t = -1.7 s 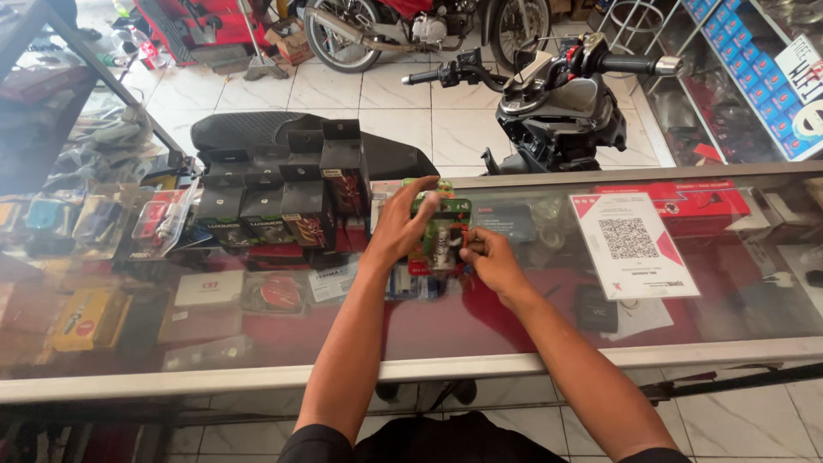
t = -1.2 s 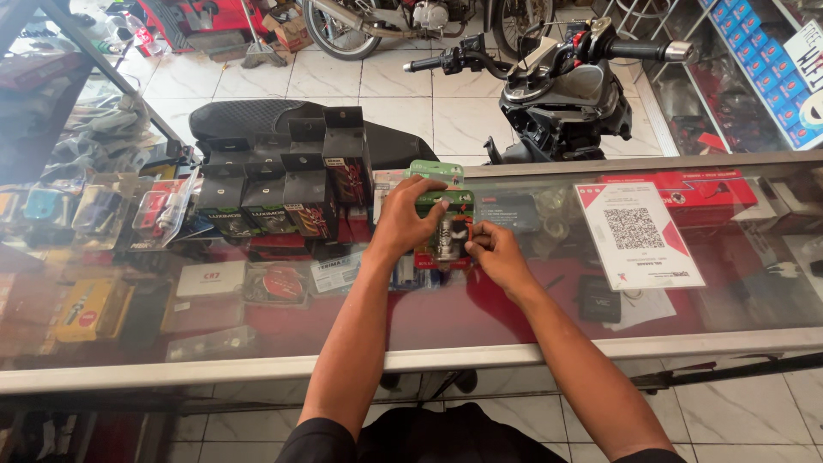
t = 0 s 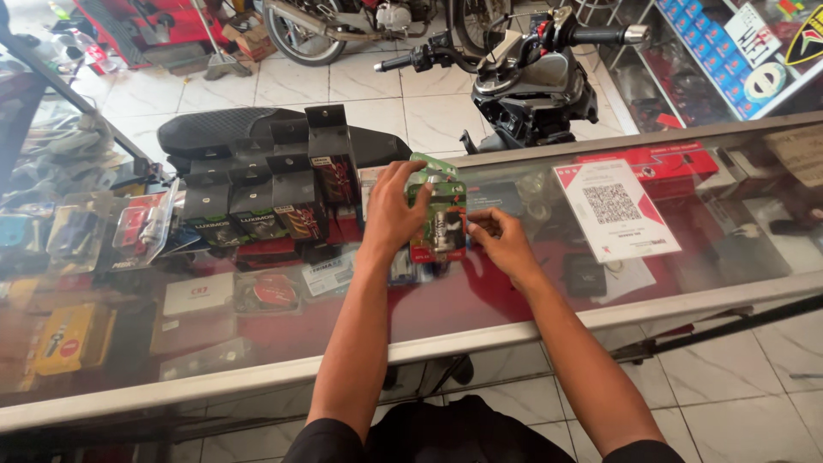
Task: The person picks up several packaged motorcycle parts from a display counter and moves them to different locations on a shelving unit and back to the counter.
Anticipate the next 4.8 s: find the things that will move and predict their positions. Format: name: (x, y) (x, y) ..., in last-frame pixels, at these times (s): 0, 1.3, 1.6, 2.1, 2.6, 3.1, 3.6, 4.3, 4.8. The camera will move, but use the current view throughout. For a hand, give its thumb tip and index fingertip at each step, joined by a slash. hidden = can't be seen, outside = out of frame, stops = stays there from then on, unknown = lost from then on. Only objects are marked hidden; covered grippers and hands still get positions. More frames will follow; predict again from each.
green and red bulb blister pack: (437, 224) (432, 218) (425, 219) (425, 219) (423, 220) (444, 195) (439, 199) (443, 204) (436, 216)
green and orange bulb blister pack: (435, 172) (435, 172) (435, 172) (435, 172) (413, 168) (400, 183) (404, 173) (408, 177) (414, 172)
left hand: (429, 185)/(423, 163) (424, 177)/(418, 166) (401, 169)/(397, 160) (378, 185)/(382, 174) (388, 190)/(387, 184) (377, 198)/(372, 180) (392, 194)/(386, 185) (377, 188)/(379, 169) (377, 179)/(387, 166)
right hand: (471, 226)/(468, 220) (460, 220)/(456, 216) (475, 228)/(472, 220) (465, 242)/(464, 231) (451, 224)/(448, 221) (474, 195)/(468, 195) (466, 199)/(461, 199) (471, 206)/(466, 204) (463, 210)/(458, 201)

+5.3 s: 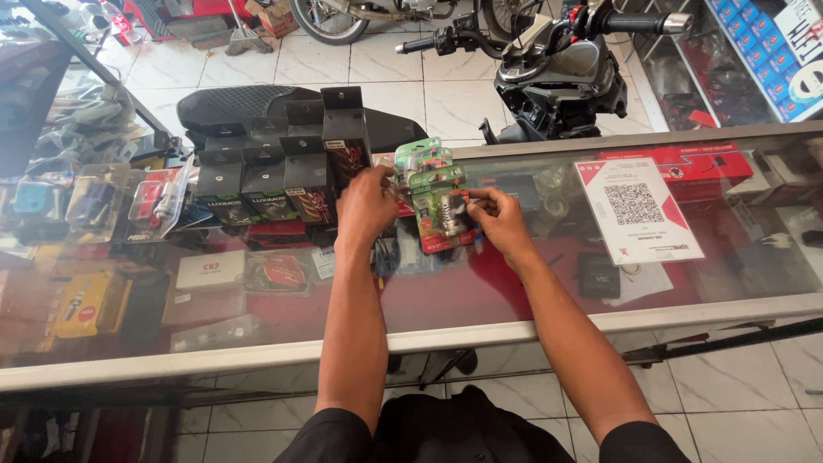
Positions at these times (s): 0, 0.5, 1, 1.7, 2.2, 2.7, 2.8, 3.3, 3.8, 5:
green and red bulb blister pack: (441, 211) (444, 203) (492, 184) (498, 188) (487, 191) (446, 208) (446, 207) (442, 215) stops
green and orange bulb blister pack: (419, 165) (420, 161) (422, 178) (439, 164) (437, 168) (438, 159) (438, 158) (439, 163) (436, 162) (433, 153)
left hand: (387, 194)/(390, 175) (402, 205)/(406, 165) (421, 204)/(417, 167) (441, 170)/(432, 145) (447, 178)/(430, 149) (419, 140)/(430, 151) (422, 145)/(429, 151) (442, 157)/(431, 148) (443, 165)/(427, 143) (442, 139)/(408, 143)
right hand: (469, 207)/(466, 196) (473, 204)/(469, 200) (519, 186)/(517, 182) (524, 190)/(521, 187) (511, 190)/(508, 185) (475, 206)/(469, 200) (474, 204)/(470, 198) (471, 204)/(466, 197) (463, 211)/(461, 203) (461, 213)/(460, 201)

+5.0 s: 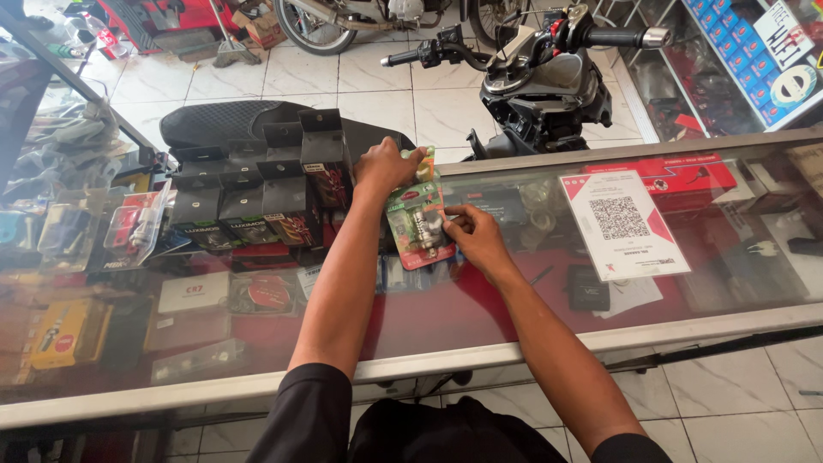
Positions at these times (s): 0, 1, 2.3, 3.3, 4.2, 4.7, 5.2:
green and red bulb blister pack: (419, 226) (442, 216) (440, 232) stops
green and orange bulb blister pack: (417, 165) (412, 159) (415, 169) (419, 182) stops
small clear and pink parts packet: (365, 181) (365, 181) (365, 181) (371, 176) (383, 195) (378, 181) (386, 185)
left hand: (425, 151)/(392, 155) (403, 169)/(389, 154) (380, 242)/(381, 193) (395, 203)/(381, 171) (382, 228)/(383, 193) (389, 194)/(375, 183) (395, 207)/(378, 187)
right hand: (446, 225)/(445, 213) (472, 218)/(464, 211) (432, 174)/(439, 159) (416, 209)/(406, 176) stops

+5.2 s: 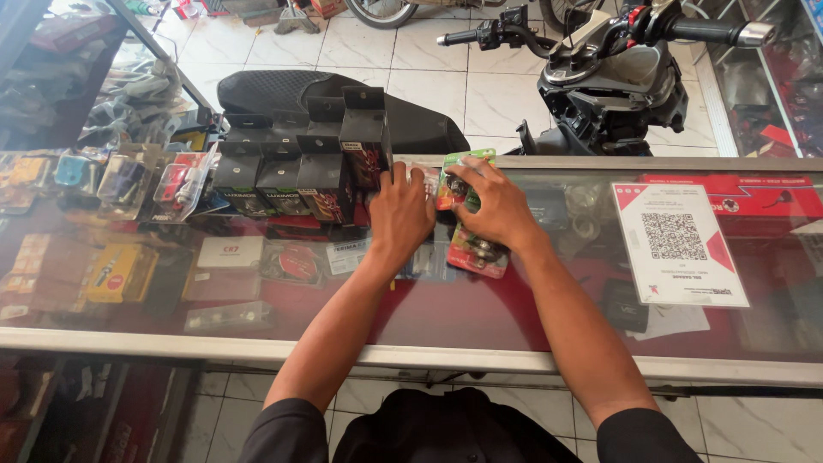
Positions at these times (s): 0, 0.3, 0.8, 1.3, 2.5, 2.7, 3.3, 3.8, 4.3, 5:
green and orange bulb blister pack: (462, 179) (463, 179) (462, 179) (461, 179) (458, 181) (460, 184) (494, 181) (500, 174) (497, 172) (470, 178)
green and red blister pack: hidden hidden hidden hidden hidden hidden (470, 204) (476, 199) (471, 200) (453, 208)
small clear and pink parts packet: (423, 177) (426, 174) (415, 171) (408, 169) (408, 177) stops
left hand: (430, 200)/(416, 178) (424, 205)/(423, 188) (417, 186)/(407, 176) (426, 185)/(407, 184) (451, 215)/(445, 187) (451, 199)/(447, 183) (479, 219)/(459, 179) (482, 228)/(482, 178) (484, 218)/(472, 173) (459, 235)/(451, 209)
right hand: (454, 206)/(450, 170) (455, 206)/(451, 171) (456, 206)/(450, 171) (455, 206)/(451, 170) (452, 204)/(451, 170) (453, 204)/(459, 165) (499, 192)/(502, 177) (508, 186)/(512, 174) (505, 186)/(509, 173) (472, 188)/(474, 174)

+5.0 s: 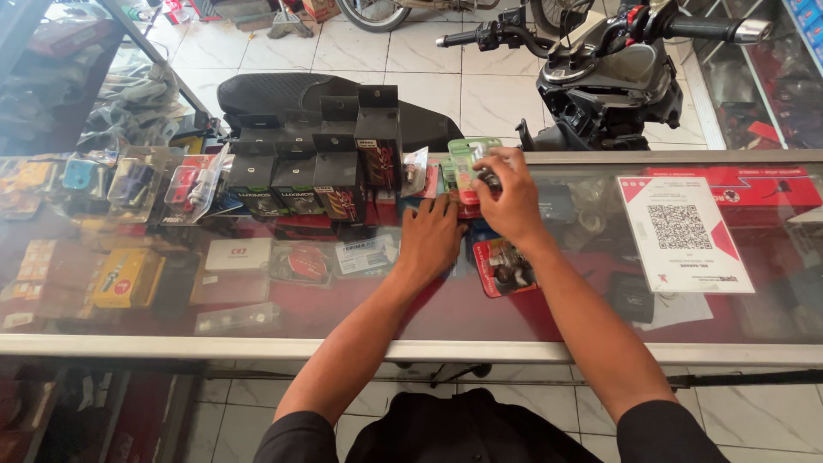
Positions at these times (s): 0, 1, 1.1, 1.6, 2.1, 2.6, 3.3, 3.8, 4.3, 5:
green and red bulb blister pack: (504, 266) (504, 266) (504, 266) (504, 266) (509, 269) (508, 238) (423, 179) (406, 181) (459, 215) (463, 209)
green and orange bulb blister pack: (476, 171) (456, 178) stops
left hand: (464, 229)/(456, 203) (454, 235)/(443, 217) (454, 235)/(444, 213) (456, 236)/(442, 214) (477, 244)/(467, 242) (497, 279)/(485, 221) (430, 192)/(394, 168) (417, 183)/(379, 175) (440, 195)/(432, 193) (442, 203)/(433, 201)
right hand: (477, 181)/(478, 168) (451, 183)/(455, 159) (450, 185)/(454, 163) (466, 173)/(486, 146) (521, 281)/(513, 247) (523, 267)/(501, 241) (484, 190)/(488, 166) (489, 200)/(488, 185) (468, 234)/(473, 199) (485, 214)/(480, 199)

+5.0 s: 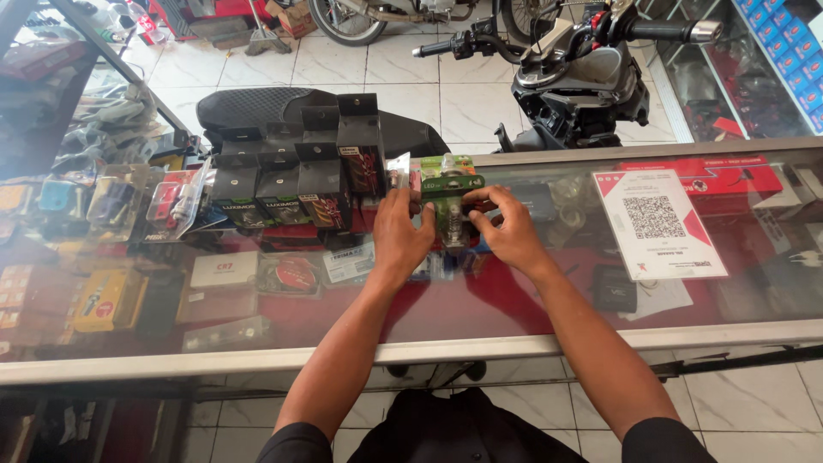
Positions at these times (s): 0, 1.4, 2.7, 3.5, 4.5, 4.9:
left hand: (429, 206)/(420, 204) (454, 188)/(450, 165) (530, 344)/(540, 312) outside outside outside
right hand: (471, 214)/(466, 200) (487, 197)/(500, 183) (566, 343)/(577, 324) outside outside outside

